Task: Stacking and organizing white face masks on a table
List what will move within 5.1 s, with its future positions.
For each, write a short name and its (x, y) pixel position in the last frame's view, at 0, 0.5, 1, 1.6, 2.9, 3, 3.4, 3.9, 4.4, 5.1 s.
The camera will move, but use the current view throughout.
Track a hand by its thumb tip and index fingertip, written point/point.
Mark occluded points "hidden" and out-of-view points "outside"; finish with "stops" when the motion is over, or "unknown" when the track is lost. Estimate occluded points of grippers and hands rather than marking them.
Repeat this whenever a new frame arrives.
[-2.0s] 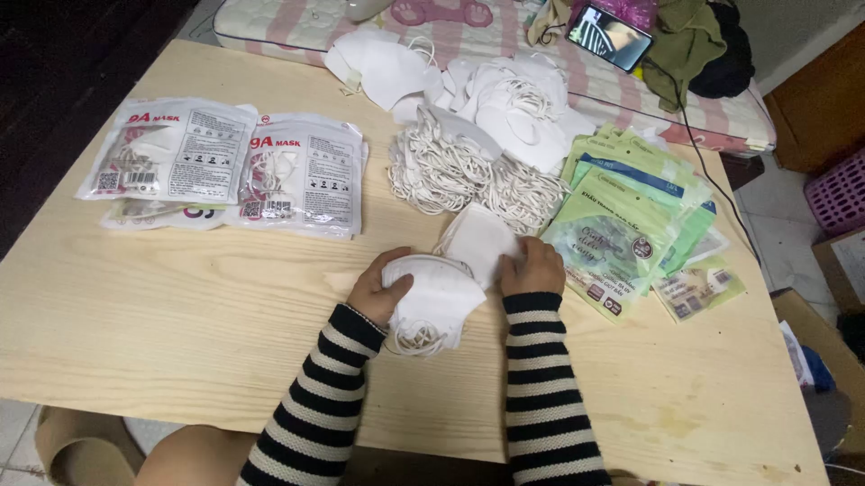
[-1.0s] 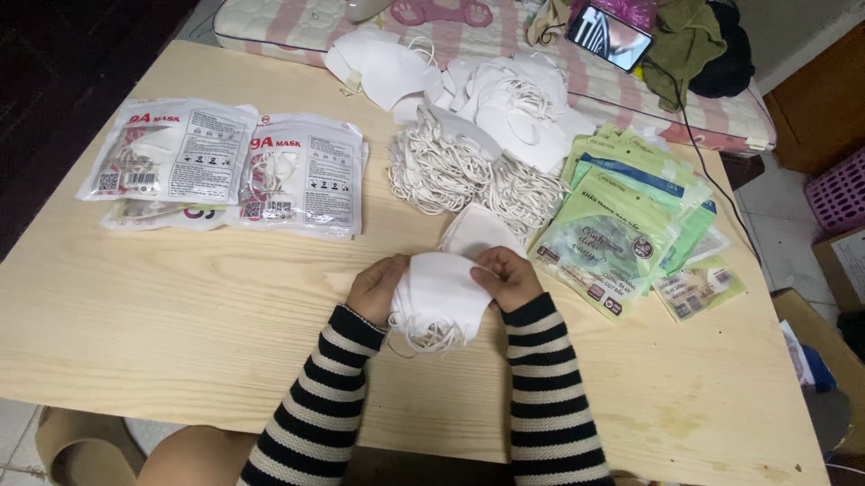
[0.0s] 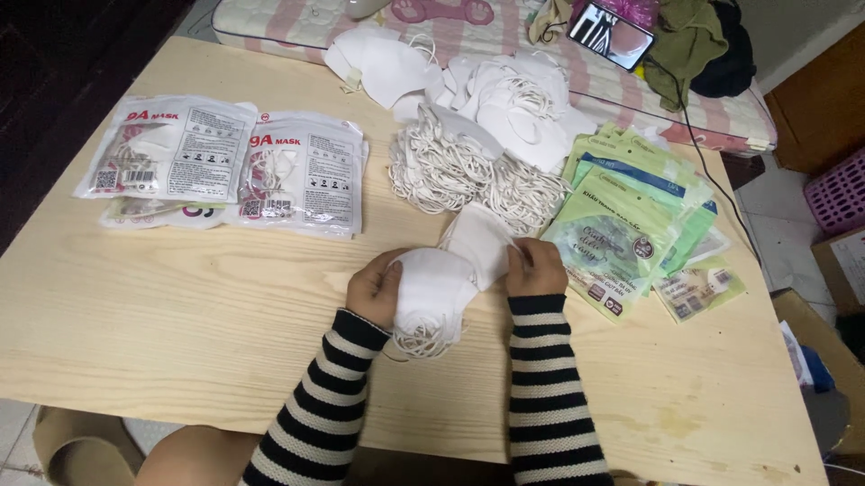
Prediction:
stack of white face masks: (430, 300) (424, 300) (431, 310) (424, 302) (431, 308) (424, 311) (434, 308) (426, 307) (437, 304) (445, 287)
white face mask: (481, 242) (501, 258) (443, 291) hidden hidden hidden hidden hidden hidden hidden
white face mask: hidden hidden hidden hidden (506, 234) (481, 263) (444, 286) hidden hidden hidden
left hand: (398, 262)/(411, 251) (394, 258)/(405, 254) (399, 259)/(413, 256) (395, 259)/(408, 258) (409, 264)/(416, 255) (406, 264)/(414, 256) (399, 262)/(409, 260) (408, 269)/(406, 239) (414, 264)/(418, 264) (344, 238)/(352, 234)
right hand: (512, 247)/(519, 243) (543, 243)/(553, 239) (477, 266)/(483, 261) (514, 251)/(523, 244) (548, 241)/(559, 236) (520, 247)/(531, 238) (479, 269)/(487, 262) (513, 250)/(522, 246) (463, 270)/(471, 266) (445, 282)/(460, 246)

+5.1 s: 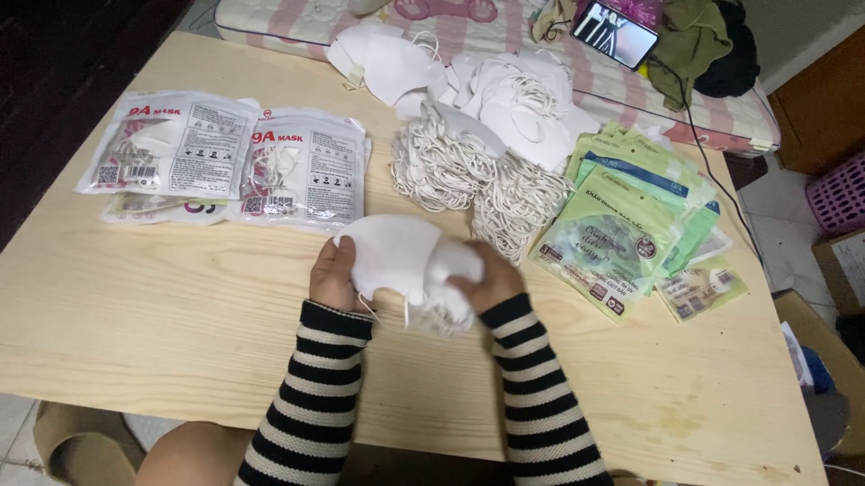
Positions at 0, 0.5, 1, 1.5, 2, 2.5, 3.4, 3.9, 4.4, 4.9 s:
stack of white face masks: (449, 286) (465, 250) stops
stack of white face masks: (392, 257) (414, 278) (433, 292) (431, 292) (423, 289) (423, 298) (430, 294) stops
white face mask: hidden hidden hidden (488, 241) (490, 247) (448, 291) hidden hidden hidden hidden
white face mask: hidden hidden hidden hidden hidden hidden (490, 246) (490, 246) (494, 249) (499, 268)
left hand: (345, 236)/(353, 232) (385, 250)/(396, 245) (404, 255)/(420, 250) (400, 255)/(413, 251) (399, 257)/(411, 257) (404, 255)/(421, 256) (406, 259)/(419, 257) (408, 258)/(421, 256) (407, 257)/(420, 257) (398, 254)/(410, 253)
right hand: (447, 281)/(462, 245) (514, 240)/(519, 233) (459, 266)/(461, 258) (497, 256)/(518, 232) (519, 242)/(519, 240) (467, 269)/(474, 259) (506, 255)/(521, 241) (514, 248)/(531, 255) (518, 250)/(537, 260) (526, 248)/(536, 240)

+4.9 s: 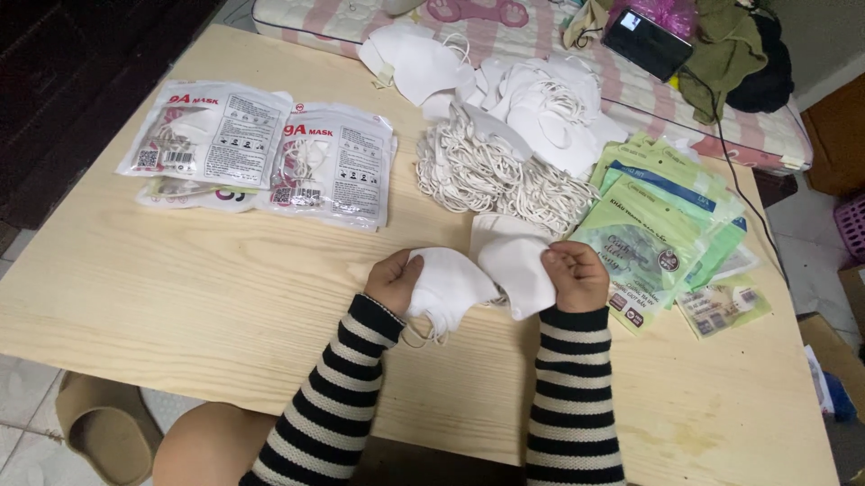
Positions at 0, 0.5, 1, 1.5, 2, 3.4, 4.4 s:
white face mask: (519, 271) (453, 287) hidden hidden hidden hidden hidden
white face mask: hidden hidden (511, 245) (518, 253) (471, 289) hidden hidden
white face mask: hidden hidden hidden hidden hidden (511, 251) (457, 291)
left hand: (420, 251)/(431, 251) (419, 254)/(434, 253) (430, 259)/(439, 256) (433, 261)/(439, 256) (430, 258)/(438, 256) (432, 264)/(438, 256) (434, 265)/(439, 255)
right hand: (548, 253)/(559, 245) (478, 263)/(486, 255) (514, 254)/(539, 233) (554, 246)/(557, 246) (496, 269)/(503, 260) (527, 262)/(544, 253) (484, 267)/(488, 262)

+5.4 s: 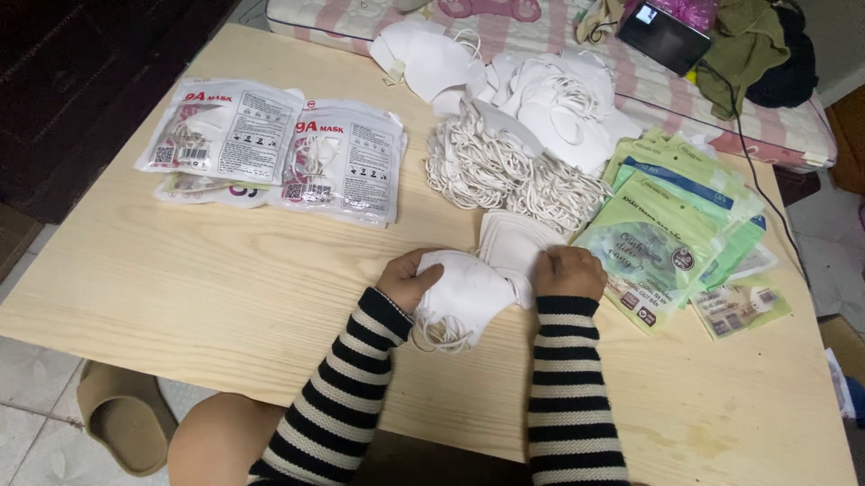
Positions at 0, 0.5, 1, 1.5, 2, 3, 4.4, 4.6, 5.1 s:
white face mask: (520, 247) (514, 265) (466, 290) hidden hidden hidden hidden hidden hidden
white face mask: hidden hidden hidden hidden hidden hidden hidden (519, 244) (536, 240)
right hand: (545, 254)/(552, 253) (541, 250)/(556, 246) (490, 272)/(497, 268) (532, 264)/(551, 248) (573, 242)/(582, 245) (519, 254)/(530, 251) (496, 264)/(503, 257) (527, 257)/(546, 240) (558, 248)/(571, 246)

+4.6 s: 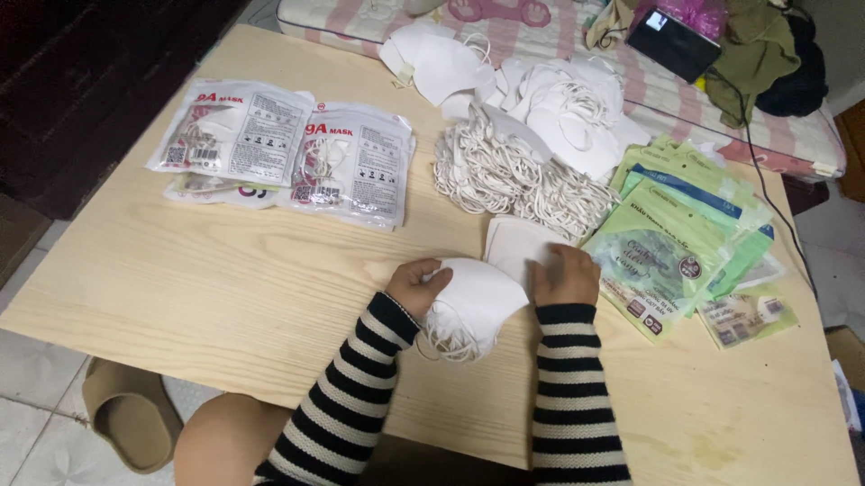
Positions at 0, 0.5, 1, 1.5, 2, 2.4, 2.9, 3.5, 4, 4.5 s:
stack of white face masks: (472, 306) (469, 304) (467, 305) (468, 307) (465, 309) (468, 302) (454, 283) (465, 284) (466, 276) (469, 273)
white face mask: (524, 248) (542, 244) (479, 290) hidden hidden hidden hidden hidden hidden hidden
white face mask: hidden hidden hidden (520, 249) (529, 249) (479, 282) hidden hidden hidden hidden
left hand: (448, 264)/(450, 264) (447, 274)/(457, 251) (443, 263)/(448, 256) (452, 271)/(450, 270) (450, 271)/(451, 269) (451, 253)/(453, 259) (433, 262)/(419, 233) (414, 234)/(440, 244) (427, 247)/(452, 250) (424, 255)/(441, 231)
right hand: (532, 261)/(551, 245) (564, 253)/(576, 251) (496, 287)/(504, 273) (537, 262)/(561, 241) (563, 248)/(574, 251) (505, 266)/(518, 247) (490, 299)/(477, 243) (481, 289)/(489, 263) (472, 285)/(486, 247) (489, 258)/(480, 250)

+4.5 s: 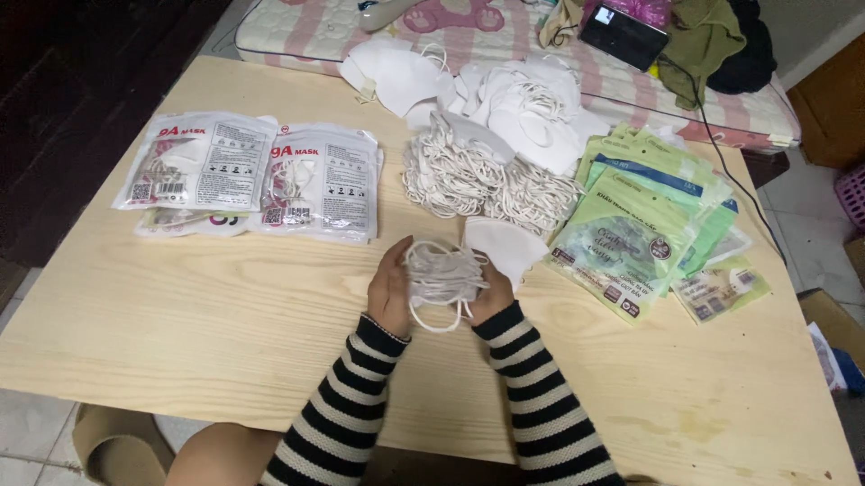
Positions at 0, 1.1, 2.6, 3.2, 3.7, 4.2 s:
stack of white face masks: (443, 278) (441, 311) (430, 293) stops
left hand: (394, 265)/(411, 239) (446, 329)/(431, 253) (422, 269)/(439, 261) (414, 268)/(430, 265) stops
right hand: (462, 261)/(455, 254) (446, 323)/(448, 257) (463, 290)/(461, 268) (471, 277)/(463, 262) (471, 279)/(467, 251) (467, 281)/(469, 242)

